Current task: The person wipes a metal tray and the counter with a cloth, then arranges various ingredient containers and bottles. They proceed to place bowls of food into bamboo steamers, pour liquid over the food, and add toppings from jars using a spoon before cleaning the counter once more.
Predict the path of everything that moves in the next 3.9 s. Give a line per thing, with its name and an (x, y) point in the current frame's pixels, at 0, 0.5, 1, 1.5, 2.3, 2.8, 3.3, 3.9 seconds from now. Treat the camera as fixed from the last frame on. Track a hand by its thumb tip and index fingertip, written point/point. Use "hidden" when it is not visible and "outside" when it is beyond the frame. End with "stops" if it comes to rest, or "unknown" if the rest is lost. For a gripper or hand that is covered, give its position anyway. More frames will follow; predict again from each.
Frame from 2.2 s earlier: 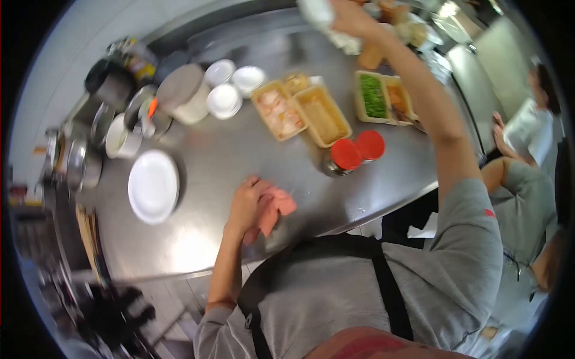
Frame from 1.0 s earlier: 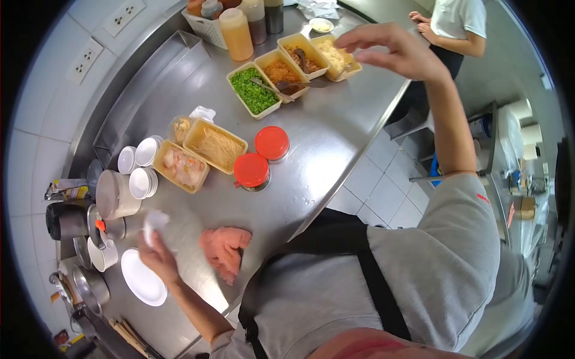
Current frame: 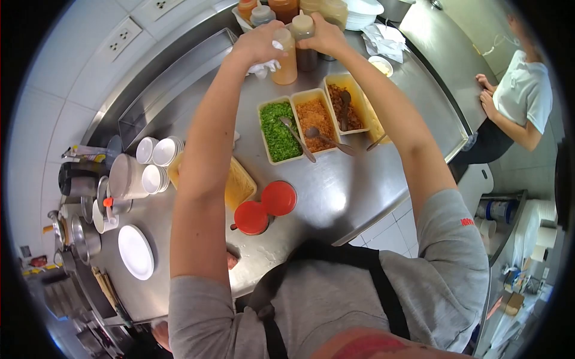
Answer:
crumpled white paper towel: (264, 66) (216, 111) (217, 154) (208, 171) (175, 106) (232, 69) (236, 51) (246, 16)
squeeze bottle of orange liquid: (284, 57) (243, 94) (236, 127) (243, 143) stops
clear squeeze bottle of brown sauce with cream cap: (305, 42) (263, 71) (262, 103) (271, 120) stops
squeeze bottle of black sauce with yellow cap: (333, 18) (333, 18) (333, 18) (333, 25) (331, 36) (345, 31) (370, 13) (368, 20)
long metal tray: (178, 88) (178, 88) (178, 88) (178, 88) (191, 84) (192, 71) (206, 63) hidden
left hand: (285, 53)/(281, 23) (237, 96)/(238, 66) (230, 137)/(225, 104) (219, 165)/(219, 117) (180, 105)/(173, 91) (252, 57)/(254, 35) (195, 87)/(182, 80) outside
right hand: (297, 42)/(308, 18) (264, 82)/(266, 50) (263, 119)/(258, 79) (284, 136)/(272, 81) (318, 33)/(323, 24) (340, 21)/(361, 14) (349, 18)/(359, 12) (258, 36)/outside

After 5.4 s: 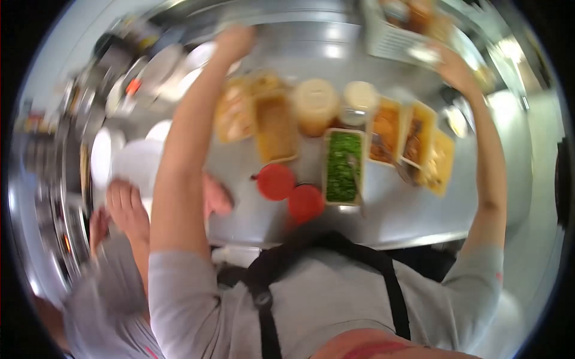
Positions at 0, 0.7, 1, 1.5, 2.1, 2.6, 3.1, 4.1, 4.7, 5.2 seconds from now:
crumpled white paper towel: (423, 56) (414, 72) (414, 84) (421, 96) (453, 94) (445, 95) (449, 101) (406, 79) (381, 77) (423, 198)
white plastic basket of sauce bottles: (402, 29) (406, 45) (410, 51) (408, 58) (410, 56) (398, 57) (383, 53) (328, 46) (297, 47) (297, 47)
long metal tray: (301, 38) (279, 19) (282, 18) (280, 17) (298, 20) (382, 35) stops
left hand: (254, 41)/(246, 30) (234, 29)/(226, 30) (234, 28)/(225, 30) (243, 27)/(234, 28) (234, 22)/(222, 22) (362, 39)/(352, 25) (333, 26)/(323, 5) (233, 29)/(236, 30) (239, 28)/(247, 24) (233, 59)/(242, 29)
right hand: (438, 60)/(427, 39) (418, 59)/(424, 56) (420, 72)/(425, 68) (429, 90)/(431, 81) (456, 85)/(461, 75) (445, 83)/(453, 75) (454, 94)/(458, 81) (406, 75)/(414, 65) (385, 69)/(391, 64) (435, 193)/(445, 188)

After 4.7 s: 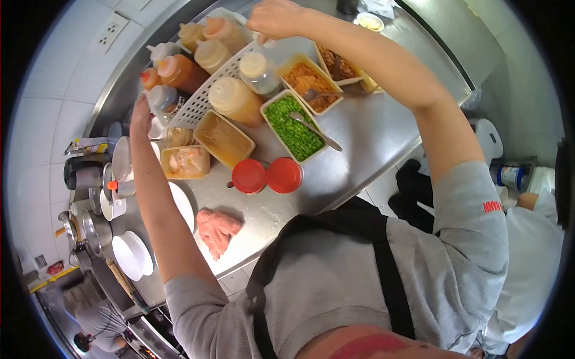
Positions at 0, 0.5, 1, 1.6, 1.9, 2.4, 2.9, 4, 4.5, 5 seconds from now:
crumpled white paper towel: (266, 40) (363, 94) (336, 137) (364, 116) (334, 10) (283, 4) outside (425, 113) (426, 112) (398, 71)
yellow tub of orange fried garlic: (310, 84) (310, 84) (310, 82) (322, 58) outside outside outside stops
yellow tub of brown fried shallots: (338, 64) (338, 64) (338, 64) (338, 64) (338, 64) (338, 64) (335, 57) (235, 2) stops
left hand: (154, 90)/(158, 84) (144, 114)/(138, 92) (279, 226)/(277, 190) (291, 214)/(288, 179) (329, 182)/(324, 144) (318, 160)/(302, 127) (322, 59)/(312, 63) (231, 4)/(230, 3) (121, 50)/(115, 43) (155, 105)/(161, 113)
right hand: (263, 32)/(264, 25) (368, 81)/(373, 70) (334, 115)/(333, 107) (361, 87)/(365, 76) outside outside outside (435, 97)/(433, 97) (435, 93)/(432, 97) (389, 26)/(382, 28)

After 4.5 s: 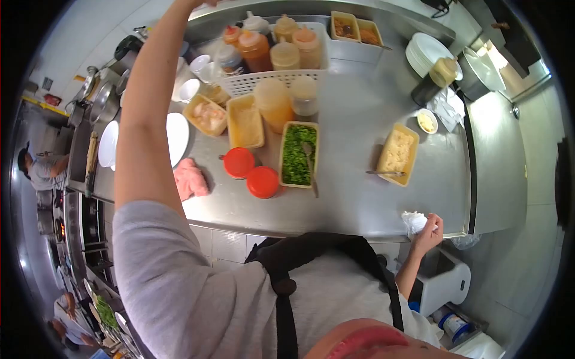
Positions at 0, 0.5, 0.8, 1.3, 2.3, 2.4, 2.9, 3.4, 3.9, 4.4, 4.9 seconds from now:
crumpled white paper towel: (414, 223) (402, 171) (422, 189) (387, 203) (389, 126) (388, 121) (399, 136) (328, 133) (342, 119) (343, 124) (325, 147)
clear squeeze bottle of brown sauce with cream cap: (305, 97) (305, 97) (305, 97) (305, 97) (305, 97) (305, 97) (305, 97) (305, 97) (305, 97) (305, 97) (319, 106)
white plastic basket of sauce bottles: (270, 56) (270, 56) (270, 56) (270, 56) (270, 56) (270, 56) (270, 56) (276, 55) (282, 53) (268, 59) (271, 66)
yellow tub of chopped green onions: (298, 155) (298, 155) (298, 155) (306, 153) (357, 71) stops
yellow tub of pale minced garlic: (398, 154) (398, 154) (398, 154) (400, 156) (385, 82) (384, 76) stops
left hand: outside (222, 57)/(221, 66) (217, 92)/(203, 76) (291, 184)/(296, 153) (355, 92)/(356, 88) (357, 87)/(361, 80) (271, 69)/(277, 52) (229, 86)/(228, 75) (215, 60)/(216, 69) (213, 62)/(210, 69) (276, 108)/(283, 75)
right hand: (433, 213)/(428, 214) (421, 131)/(417, 130) (437, 163)/(439, 155) (393, 184)/(411, 169) (394, 103)/(402, 93) (393, 98)/(403, 89) (391, 111)/(391, 106) (312, 109)/(312, 71) (327, 94)/(332, 68) (332, 100)/(324, 71) (313, 122)/(324, 92)

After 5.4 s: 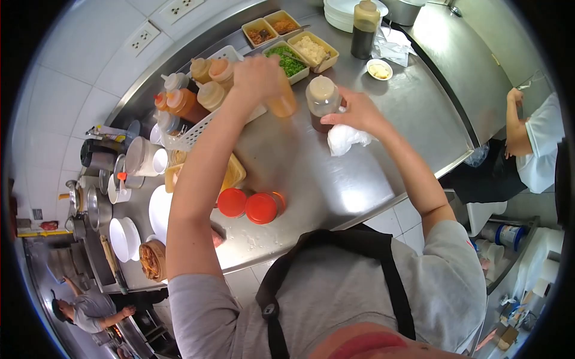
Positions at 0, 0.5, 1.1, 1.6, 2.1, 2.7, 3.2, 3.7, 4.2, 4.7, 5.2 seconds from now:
crumpled white paper towel: (346, 138) (298, 122) (381, 42) (370, 35) (326, 98) (309, 216) (324, 189) (337, 169) (325, 97) (299, 117) (306, 108)
squeeze bottle of orange liquid: (279, 92) (257, 58) hidden hidden (247, 49) stops
clear squeeze bottle of brown sauce with cream cap: (323, 103) (282, 78) (262, 75) stops
squeeze bottle of black sauce with yellow cap: (364, 31) (364, 31) (364, 31) (360, 12) (300, 79) (282, 79) stops
red-lidded jar of red chili: (264, 207) (264, 207) (264, 207) (264, 207) (264, 207) (264, 207) (295, 161) (308, 140) (309, 136) (307, 140) (334, 138)
glass jar of dark seasoning: (234, 203) (234, 203) (234, 203) (234, 203) (231, 206) (239, 202) (260, 183) (261, 143) stops
red jar lid: (232, 202) (232, 202) (232, 202) (232, 202) (231, 201) (243, 188) (258, 168) (244, 146) stops
left hand: (274, 87)/(273, 60) (250, 51)/(256, 26) (183, 205)/(159, 178) (245, 238)/(205, 213) (263, 225)/(222, 201) (262, 220)/(214, 202) (272, 197)/(247, 186) (313, 170)/(283, 148) (326, 148)/(292, 122) (325, 147)/(300, 126) (342, 153)/(318, 116)
right hand: (325, 119)/(330, 91) (282, 97)/(296, 76) (368, 18)/(374, 13) (353, 5)/outside (291, 75)/(292, 44) (289, 206)/(272, 173) (305, 175)/(299, 142) (321, 152)/(316, 122) (334, 86)/(336, 81) (308, 106)/(304, 109) (340, 113)/(325, 115)

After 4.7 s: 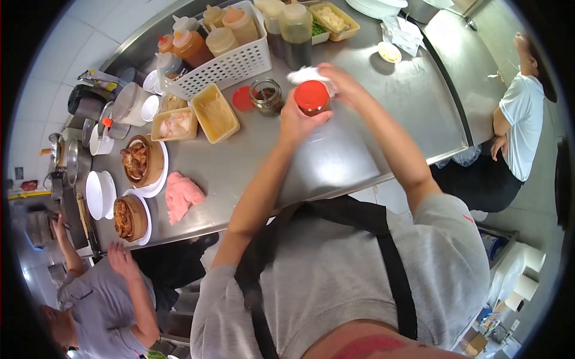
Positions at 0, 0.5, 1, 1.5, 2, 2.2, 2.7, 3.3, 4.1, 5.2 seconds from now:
crumpled white paper towel: (307, 75) (316, 68) (369, 106) (370, 104) (370, 98) (356, 84) (353, 88) (349, 93) (320, 78) (305, 118)
red-lidded jar of red chili: (312, 98) (339, 93) outside outside hidden hidden hidden hidden hidden hidden
glass jar of dark seasoning: (266, 97) (266, 97) (266, 97) (266, 97) (266, 97) (266, 97) (266, 97) (266, 97) (267, 77) (278, 76)
red jar lid: (243, 99) (243, 99) (243, 99) (243, 99) (243, 99) (243, 99) (245, 85) (250, 60) (265, 64) (273, 62)
left hand: (329, 108)/(307, 83) (350, 111)/(335, 68) outside (246, 6)/outside outside (256, 105)/(248, 70) (250, 100)/(244, 87) (266, 65)/(243, 59) (279, 72)/(257, 61) (214, 132)/(212, 126)
right hand: (319, 66)/(313, 69) (350, 78)/(334, 78) (382, 100)/(374, 106) (380, 101)/(373, 100) (383, 91)/(372, 93) (363, 88)/(355, 85) (297, 96)/(301, 68) (301, 97)/(306, 73) (322, 97)/(321, 81) (226, 132)/(237, 89)

